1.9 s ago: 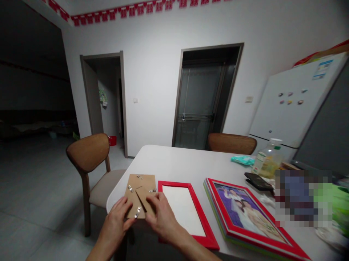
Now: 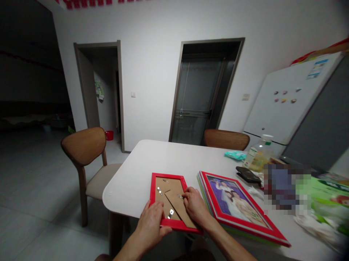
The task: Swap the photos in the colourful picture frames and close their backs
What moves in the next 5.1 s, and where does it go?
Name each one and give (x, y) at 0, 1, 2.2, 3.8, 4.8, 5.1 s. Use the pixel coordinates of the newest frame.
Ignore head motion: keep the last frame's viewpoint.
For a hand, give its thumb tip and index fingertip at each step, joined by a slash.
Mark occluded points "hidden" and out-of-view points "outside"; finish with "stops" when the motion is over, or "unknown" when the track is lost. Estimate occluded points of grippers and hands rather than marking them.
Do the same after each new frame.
red picture frame with red-dress couple photo: (172, 201) (171, 199) (168, 199) (248, 188) (193, 167) (175, 156)
photo of couple in red dress and dark suit: hidden hidden hidden (234, 185) (190, 168) (173, 157)
red picture frame with purple wedding photo: (236, 202) (236, 202) (236, 202) (236, 202) (191, 187) (174, 171)
stacked light blue and green picture frames: (224, 228) (224, 228) (224, 228) (224, 228) (190, 191) (173, 175)
left hand: (171, 233)/(167, 209) (168, 231)/(165, 212) (168, 231)/(165, 210) (218, 196)/(203, 180) (181, 174)/(177, 172) (166, 162)/(165, 161)
right hand: (185, 197)/(180, 199) (158, 192)/(156, 194) (158, 192)/(158, 198) (247, 187)/(243, 187) (204, 177)/(197, 174) (184, 164)/(179, 163)

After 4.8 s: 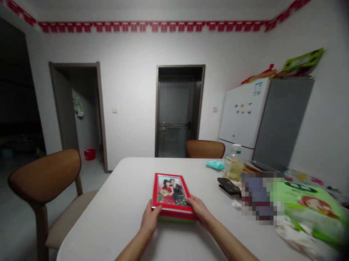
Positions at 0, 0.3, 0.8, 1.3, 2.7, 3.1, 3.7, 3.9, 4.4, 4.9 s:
red picture frame with red-dress couple photo: (171, 193) (153, 180) (149, 182) (149, 182) (149, 197) (162, 253) (156, 252) (156, 254) (156, 253) (155, 257)
photo of couple in red dress and dark suit: (171, 191) (154, 180) (151, 180) hidden (152, 196) hidden hidden hidden hidden hidden
red picture frame with purple wedding photo: (173, 216) (155, 198) (153, 184) stops
stacked light blue and green picture frames: (174, 220) (156, 202) (153, 205) stops
left hand: (161, 202)/(158, 198) (145, 187)/(145, 185) (145, 177)/(138, 167) (151, 182)/(140, 161) (149, 217)/(146, 207) unknown
right hand: (186, 200)/(179, 198) (166, 186)/(161, 185) (158, 175)/(162, 160) (153, 182)/(157, 160) (161, 203)/(159, 185) (182, 236)/(174, 216) (179, 241)/(174, 231) (179, 243)/(174, 229) (174, 237)/(169, 236) (167, 254)/(161, 246)

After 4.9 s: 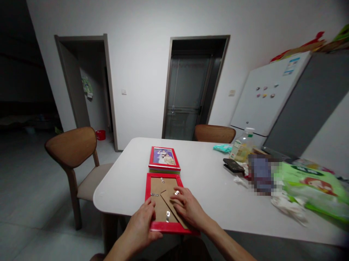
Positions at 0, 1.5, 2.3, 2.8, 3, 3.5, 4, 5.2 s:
red picture frame with red-dress couple photo: (168, 202) (167, 201) (177, 201) (179, 199) (179, 199) (176, 202) (176, 198) (182, 205)
brown cardboard frame backing with stand: (166, 200) (164, 200) (173, 198) (151, 194) (134, 196) (131, 197) (127, 197) (127, 197)
photo of couple in red dress and dark suit: hidden hidden hidden (178, 193) (178, 193) (178, 193) (175, 192) (157, 200)
left hand: (159, 239)/(158, 221) (160, 239)/(159, 205) (170, 233)/(166, 207) (141, 193)/(140, 185) (125, 194)/(125, 187) (124, 197)/(123, 185) (191, 219)/(193, 201) (149, 223)/(155, 206)
right hand: (176, 203)/(171, 198) (164, 181)/(163, 181) (178, 201)/(174, 194) (163, 195)/(161, 188) (183, 194)/(182, 186) (192, 195)/(190, 184) (190, 189)/(191, 176) (197, 194)/(196, 191)

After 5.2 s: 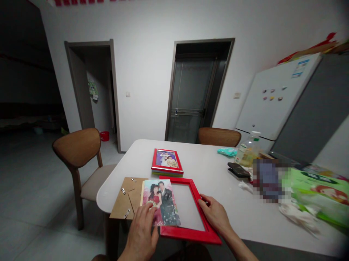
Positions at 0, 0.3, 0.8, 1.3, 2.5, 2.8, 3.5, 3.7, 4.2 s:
brown cardboard frame backing with stand: (129, 198) (129, 198) (129, 198) (129, 198) (129, 198) (135, 198) (172, 202) (183, 205) (181, 204)
photo of couple in red dress and dark suit: (159, 202) (161, 202) (157, 184) (184, 200) (181, 205) (183, 206) (183, 206) hidden hidden
left hand: (152, 225)/(157, 208) (151, 228)/(162, 208) (148, 199)/(153, 188) (169, 207)/(163, 194) (170, 239)/(176, 217) (123, 220)/(129, 202) (161, 225)/(165, 207) (174, 229)/(176, 213) (178, 242)/(176, 221)
right hand: (200, 198)/(199, 195) (201, 199)/(199, 195) (186, 197)/(181, 195) (196, 191)/(192, 190) (188, 194)/(188, 187) (154, 207)/(153, 199) (188, 220)/(180, 207) (199, 223)/(190, 212) (193, 212)/(189, 207)

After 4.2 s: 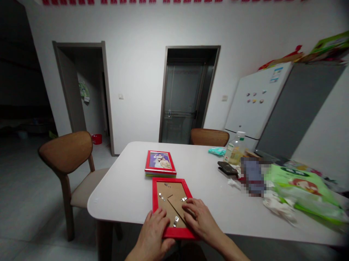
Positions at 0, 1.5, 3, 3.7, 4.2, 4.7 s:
red picture frame with red-dress couple photo: (173, 206) (173, 206) (171, 206) (174, 200) (207, 196) (216, 196)
photo of couple in red dress and dark suit: hidden hidden hidden hidden (206, 194) (216, 195)
left hand: (171, 243)/(170, 222) (169, 240)/(166, 216) (167, 241)/(165, 214) (176, 235)/(179, 213) (193, 206)/(188, 189) (205, 217)/(206, 206)
right hand: (186, 212)/(182, 207) (167, 202)/(162, 199) (166, 181)/(169, 183) (195, 193)/(189, 192) (216, 194)/(216, 187) (225, 192)/(222, 189)

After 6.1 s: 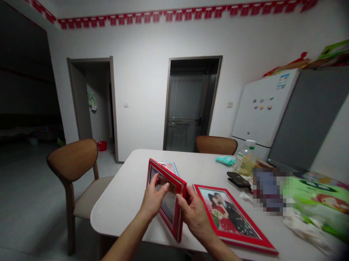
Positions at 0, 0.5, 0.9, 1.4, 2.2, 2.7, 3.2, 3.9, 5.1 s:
red picture frame with purple wedding photo: (166, 198) (175, 218) (172, 221) (169, 221) (170, 221) (171, 222) (173, 221) (174, 220) (177, 221)
brown cardboard frame backing with stand: hidden (175, 213) (171, 217) (169, 219) (168, 219) (168, 221) (170, 221) (172, 217) (131, 213)
left hand: (166, 184)/(161, 174) (161, 216)/(155, 196) (152, 225)/(150, 205) (153, 224)/(149, 206) (153, 227)/(149, 206) (153, 228)/(150, 206) (154, 225)/(150, 204) (156, 224)/(152, 204) (116, 209)/(116, 203)
right hand: (176, 194)/(175, 186) (171, 256)/(159, 240) (160, 258)/(153, 249) (185, 227)/(183, 231) (169, 210)/(166, 210) (163, 200)/(163, 203) (171, 211)/(165, 202) (178, 227)/(174, 213) (194, 214)/(191, 201)

